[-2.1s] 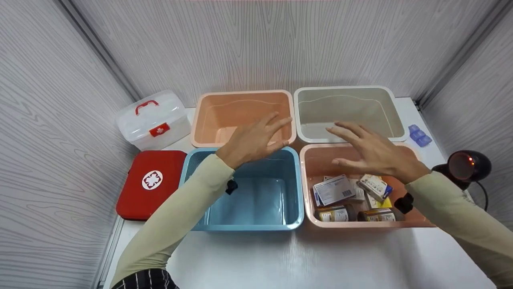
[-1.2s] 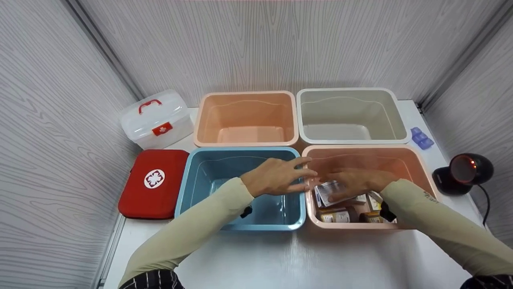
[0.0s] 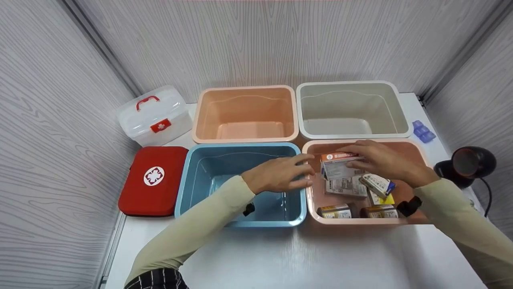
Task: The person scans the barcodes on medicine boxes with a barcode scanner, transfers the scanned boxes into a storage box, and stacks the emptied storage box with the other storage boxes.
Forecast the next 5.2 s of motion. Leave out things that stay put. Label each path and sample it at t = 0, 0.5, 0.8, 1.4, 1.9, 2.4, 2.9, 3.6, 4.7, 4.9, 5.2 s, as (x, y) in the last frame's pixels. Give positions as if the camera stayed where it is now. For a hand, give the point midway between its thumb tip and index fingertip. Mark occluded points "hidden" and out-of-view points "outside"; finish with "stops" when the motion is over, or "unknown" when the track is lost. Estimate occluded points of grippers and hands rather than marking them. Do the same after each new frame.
white and orange medicine box: (340, 165) (373, 146) (381, 150) (382, 161) (380, 164) (386, 166) (383, 169) (383, 162) (366, 165) (355, 157) (337, 157)
right hand: (338, 156) (377, 137) (383, 139) (380, 143) (377, 144) (380, 148) (378, 146) (377, 139) (370, 144) (364, 139) (349, 140)

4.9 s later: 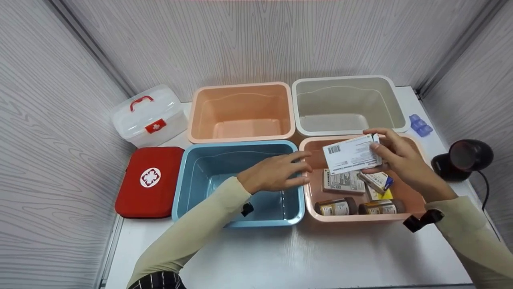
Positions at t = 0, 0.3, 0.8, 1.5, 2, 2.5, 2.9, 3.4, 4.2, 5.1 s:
white and orange medicine box: (353, 154) (334, 155) (332, 159) (330, 159) (329, 159) (327, 159) (327, 159) (322, 157) (372, 138) (446, 134)
right hand: (361, 135) (346, 136) (343, 138) (338, 133) (339, 131) (337, 133) (339, 136) (333, 137) (381, 133) (441, 133)

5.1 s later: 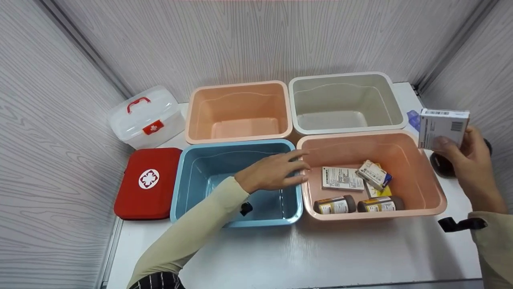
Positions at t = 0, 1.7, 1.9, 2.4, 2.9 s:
white and orange medicine box: (443, 129) hidden (450, 143) (434, 91) (346, 81)

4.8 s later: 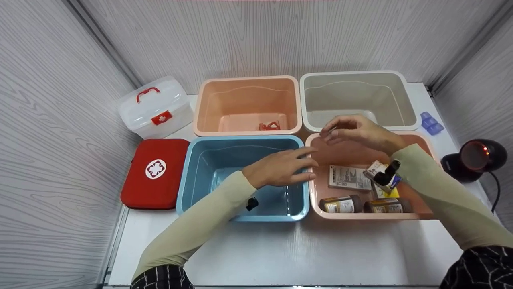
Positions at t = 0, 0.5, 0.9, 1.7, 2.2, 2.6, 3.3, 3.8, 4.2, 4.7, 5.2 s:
white and green medicine box: (350, 177) (350, 177) (352, 186) (346, 161) (353, 145) (388, 129) (460, 120) (454, 144) (451, 152) (467, 110) (397, 70)
right hand: (323, 129) (329, 169) (333, 176) (340, 152) (363, 137) (395, 122) (473, 119) (462, 147) (457, 155) (476, 113) (411, 74)

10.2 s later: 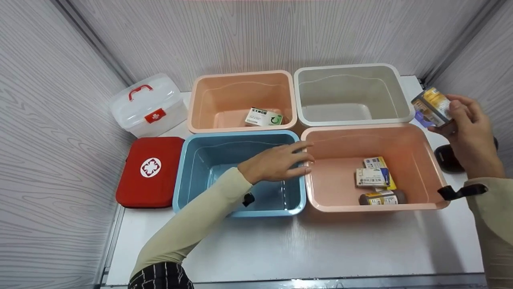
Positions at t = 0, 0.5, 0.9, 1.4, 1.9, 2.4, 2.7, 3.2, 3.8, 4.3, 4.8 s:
pill bottle with gray cap and yellow-white label: (434, 108) (458, 123) (463, 146) (456, 157) (464, 124) (405, 96) (370, 95) (348, 97) (324, 101) stops
right hand: (440, 99) (467, 115) (465, 141) (461, 152) (465, 119) (403, 90) (366, 87) (344, 87) (352, 101) (354, 165) (355, 175)

